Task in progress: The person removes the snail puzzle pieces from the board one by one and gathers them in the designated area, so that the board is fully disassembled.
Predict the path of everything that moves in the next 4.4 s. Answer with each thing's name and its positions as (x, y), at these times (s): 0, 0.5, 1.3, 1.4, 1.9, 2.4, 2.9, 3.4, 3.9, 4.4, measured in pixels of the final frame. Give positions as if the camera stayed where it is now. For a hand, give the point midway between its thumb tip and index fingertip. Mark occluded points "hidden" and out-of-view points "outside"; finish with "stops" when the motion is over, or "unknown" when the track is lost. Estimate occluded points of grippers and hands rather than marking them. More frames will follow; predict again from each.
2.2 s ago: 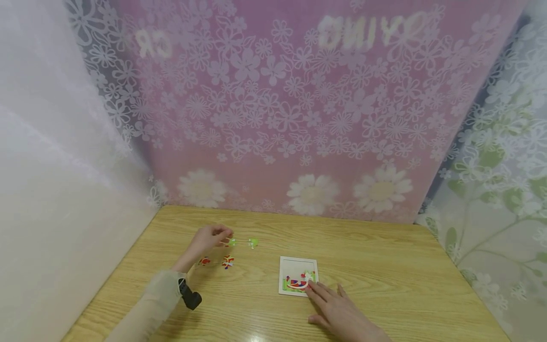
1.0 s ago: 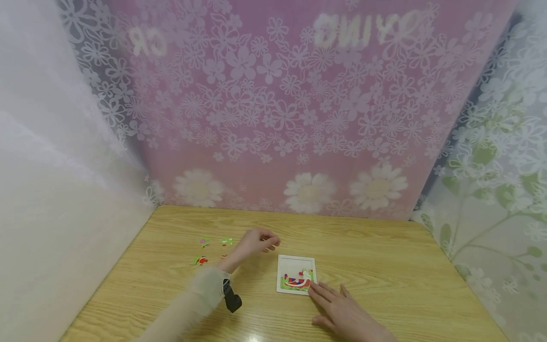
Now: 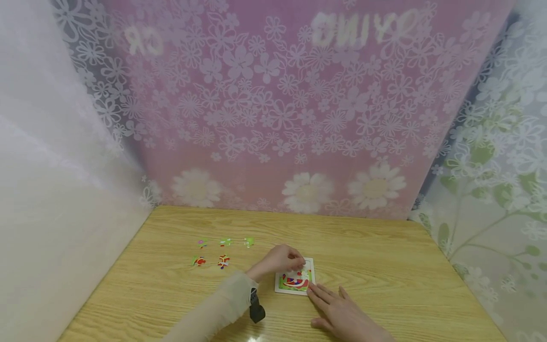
white and green puzzle piece with red tab: (305, 274) (305, 272) (305, 268) (302, 266) (286, 255) (264, 251) (253, 258) (247, 258) stops
left hand: (310, 263) (311, 263) (308, 262) (306, 259) (291, 249) (270, 245) (258, 252) (254, 253) stops

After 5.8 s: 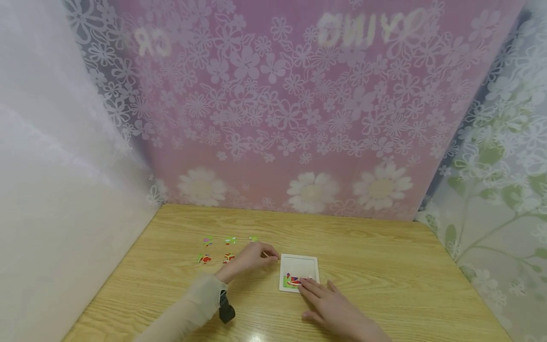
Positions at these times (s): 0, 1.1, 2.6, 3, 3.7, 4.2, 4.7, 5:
green corner puzzle piece with red and purple edge: (287, 280) (287, 281) (288, 281) (288, 276) (269, 261) (251, 259) (233, 257) (222, 259)
left hand: (284, 258) (298, 268) (295, 274) (294, 267) (276, 254) (257, 251) (239, 247) (229, 248)

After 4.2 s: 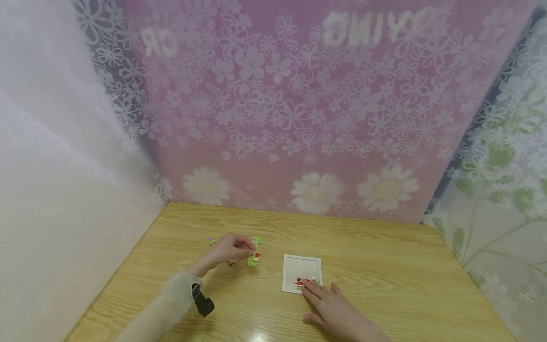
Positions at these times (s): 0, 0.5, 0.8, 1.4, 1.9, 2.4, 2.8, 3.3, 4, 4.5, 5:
green corner puzzle piece with red and purple edge: (254, 259) (236, 256) (226, 259) (204, 268) (199, 277) stops
left hand: (260, 251) (243, 247) (232, 248) (214, 256) (210, 268) (209, 269) (210, 262) (218, 247) (245, 240) (275, 250) (297, 260)
right hand: (308, 300) (308, 301) (308, 301) (307, 301) (308, 300) (307, 301) (308, 299) (307, 297) (311, 296) (319, 296) (321, 299)

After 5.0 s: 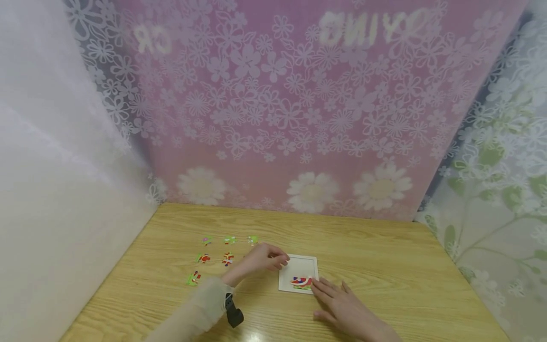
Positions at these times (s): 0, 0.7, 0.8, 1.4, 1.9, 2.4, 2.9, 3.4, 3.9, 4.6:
puzzle piece with red, white and purple stripes: (298, 283) (298, 283) (298, 283) (298, 281) (299, 279) (292, 266) (277, 263) (255, 258) (233, 255) (224, 272)
left hand: (293, 259) (303, 272) (303, 273) (307, 276) (305, 274) (297, 261) (283, 258) (262, 252) (239, 250) (232, 266)

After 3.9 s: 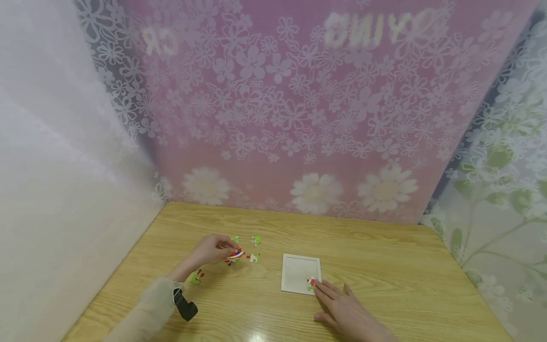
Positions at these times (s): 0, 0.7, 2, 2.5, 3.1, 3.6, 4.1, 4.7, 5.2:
puzzle piece with red, white and purple stripes: (236, 255) (227, 271) (226, 276) stops
left hand: (243, 250) (235, 265) (234, 270) (243, 247) (265, 239) (288, 249) (306, 263) (319, 274) (320, 275)

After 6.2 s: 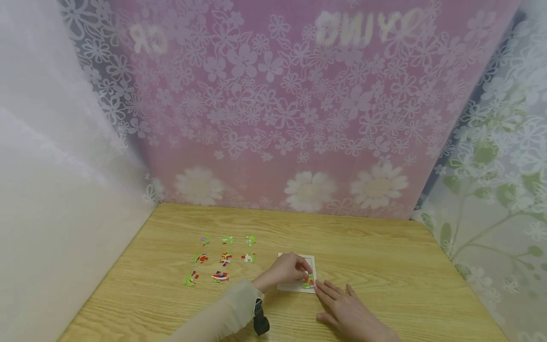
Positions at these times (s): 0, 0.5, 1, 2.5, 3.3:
green corner puzzle piece with red and white patch: (309, 280) (304, 276) (292, 270) (248, 277) (247, 280)
left hand: (314, 275) (310, 269) (299, 263) (257, 267) (255, 275)

